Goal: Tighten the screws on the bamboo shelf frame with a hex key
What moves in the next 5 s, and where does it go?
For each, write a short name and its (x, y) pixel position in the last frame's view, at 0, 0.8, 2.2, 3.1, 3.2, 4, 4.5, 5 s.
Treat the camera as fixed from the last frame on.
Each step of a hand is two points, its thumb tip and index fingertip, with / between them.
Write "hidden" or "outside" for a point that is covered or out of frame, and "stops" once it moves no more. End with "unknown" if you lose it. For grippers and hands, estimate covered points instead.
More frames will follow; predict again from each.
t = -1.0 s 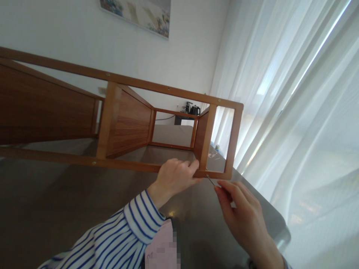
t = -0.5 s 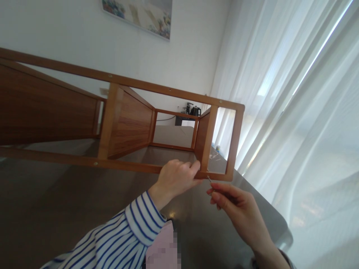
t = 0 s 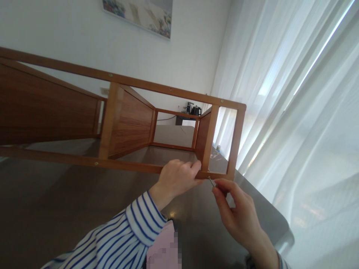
right hand: (218, 194)/(216, 184) (215, 192)/(210, 187) (216, 194)/(211, 192) (213, 198)/(210, 190) (213, 195)/(211, 192) (218, 194)/(215, 188) (214, 190)/(211, 187) (215, 194)/(211, 192)

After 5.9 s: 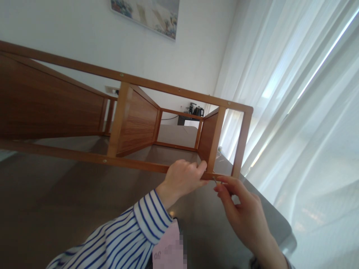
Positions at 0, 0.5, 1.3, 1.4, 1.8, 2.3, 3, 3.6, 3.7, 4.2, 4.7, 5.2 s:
right hand: (222, 191)/(219, 180) (223, 193)/(220, 190) (222, 192)/(226, 195) (222, 192)/(226, 194) (219, 191)/(228, 205) (220, 191)/(229, 204) (217, 189)/(226, 205) stops

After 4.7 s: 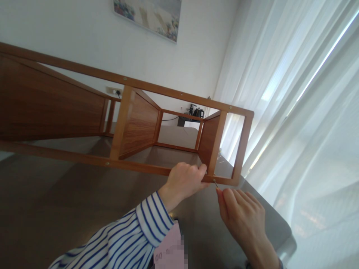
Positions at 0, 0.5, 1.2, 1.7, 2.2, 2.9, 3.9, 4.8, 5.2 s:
bamboo shelf frame: (139, 123) (139, 124) (139, 124) (139, 124) (139, 124) (139, 125) (140, 141) (135, 147) (138, 147)
metal hex key: (217, 187) (217, 186) (217, 187) (216, 187) (217, 189) (213, 213) (212, 214) (214, 212) (221, 214)
left hand: (210, 185)/(199, 174) (210, 184)/(199, 175) (210, 185)/(199, 175) (212, 184)/(199, 175) (211, 183)/(199, 176) (209, 185)/(198, 177) (199, 195)/(195, 194) (194, 199)/(192, 198) (201, 174)/(195, 177)
right hand: (219, 192)/(228, 208) (219, 192)/(227, 208) (220, 193)/(227, 207) (220, 192)/(226, 209) (222, 197)/(224, 207) (218, 219)/(219, 224) (220, 221)/(218, 226) (219, 220)/(217, 225) (225, 217)/(221, 219)

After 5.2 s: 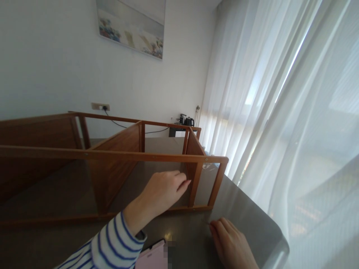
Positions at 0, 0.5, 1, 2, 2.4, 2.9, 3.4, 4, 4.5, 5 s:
metal hex key: (210, 224) (210, 168) (211, 165) stops
left hand: (186, 184)/(180, 189) (174, 163)/(168, 154) (173, 161)/(168, 156) stops
right hand: (213, 227)/(211, 230) (215, 179)/(214, 177) (217, 175)/(214, 175) (213, 172)/(216, 179) (209, 167)/(209, 175) (208, 164)/(207, 170) (211, 166)/(210, 168) (209, 172)/(207, 173) (215, 168)/(213, 172) (214, 168)/(212, 172)

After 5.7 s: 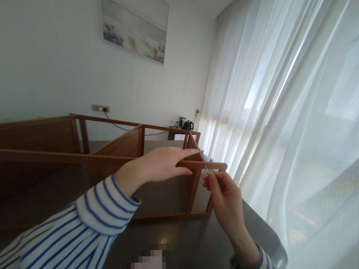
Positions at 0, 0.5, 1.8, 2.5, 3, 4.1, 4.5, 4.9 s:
left hand: (190, 172)/(196, 152) (204, 171)/(205, 167) stops

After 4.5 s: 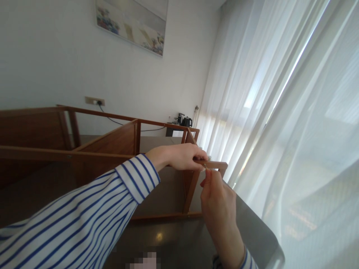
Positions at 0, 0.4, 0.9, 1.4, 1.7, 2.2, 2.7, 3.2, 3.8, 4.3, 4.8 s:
metal hex key: (206, 168) (205, 168) (207, 169) (207, 168) (206, 168) (206, 168) (206, 170) (229, 203) (251, 233) (243, 232) (223, 209)
right hand: (210, 175)/(206, 183) (209, 176)/(207, 183) (212, 180)/(209, 180) (211, 177)/(206, 184) (211, 174)/(205, 185) (210, 172)/(202, 180) (208, 175)/(210, 186) (223, 206)/(224, 214) (256, 228)/(254, 229) (249, 235)/(251, 244) (231, 219)/(224, 214)

